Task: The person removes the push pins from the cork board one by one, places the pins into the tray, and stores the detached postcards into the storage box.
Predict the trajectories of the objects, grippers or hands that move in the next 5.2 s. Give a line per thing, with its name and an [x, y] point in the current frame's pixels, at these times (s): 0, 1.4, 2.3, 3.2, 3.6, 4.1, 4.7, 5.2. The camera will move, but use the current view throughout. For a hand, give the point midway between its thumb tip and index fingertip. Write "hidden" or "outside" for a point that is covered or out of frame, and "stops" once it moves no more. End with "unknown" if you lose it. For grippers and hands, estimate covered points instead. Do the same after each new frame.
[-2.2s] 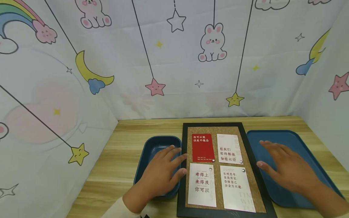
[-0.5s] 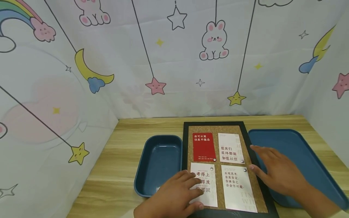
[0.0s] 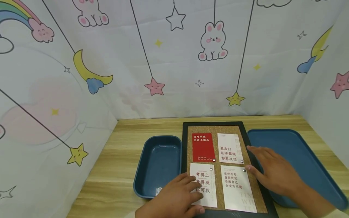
left hand: [201, 201] [199, 205] stops
right hand: [242, 156] [233, 159] [227, 160] [224, 162] [222, 165] [220, 165] [218, 167] [216, 167]

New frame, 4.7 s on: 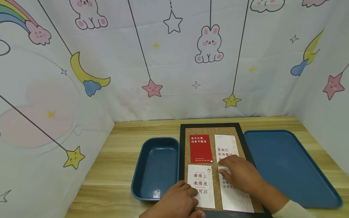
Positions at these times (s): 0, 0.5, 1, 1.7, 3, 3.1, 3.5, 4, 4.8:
right hand: [215, 168] [213, 167] [211, 168] [209, 169] [206, 170] stops

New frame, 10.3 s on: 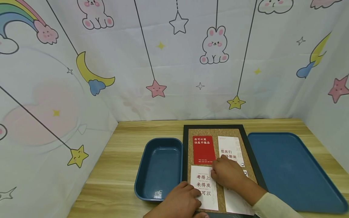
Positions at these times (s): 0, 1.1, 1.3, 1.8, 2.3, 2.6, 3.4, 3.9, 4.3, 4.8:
right hand: [211, 171] [214, 169] [216, 169] [219, 168] [224, 168] [227, 168] [231, 167] [235, 166] [237, 167] [239, 167]

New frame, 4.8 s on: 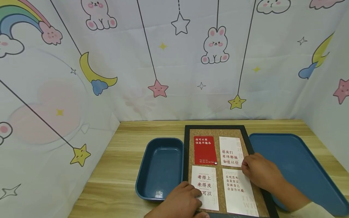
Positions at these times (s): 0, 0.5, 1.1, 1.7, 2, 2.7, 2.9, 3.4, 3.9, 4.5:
right hand: [241, 168] [242, 168] [244, 169] [248, 169] [248, 169] [252, 170] [255, 171] [258, 172] [260, 172] [262, 173]

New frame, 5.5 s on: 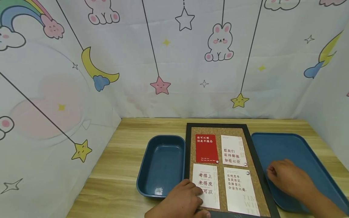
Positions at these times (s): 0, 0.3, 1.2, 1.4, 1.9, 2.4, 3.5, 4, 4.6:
right hand: [263, 172] [257, 173] [241, 170] [238, 169] [234, 169] [231, 168] [219, 168] [214, 168] [213, 167]

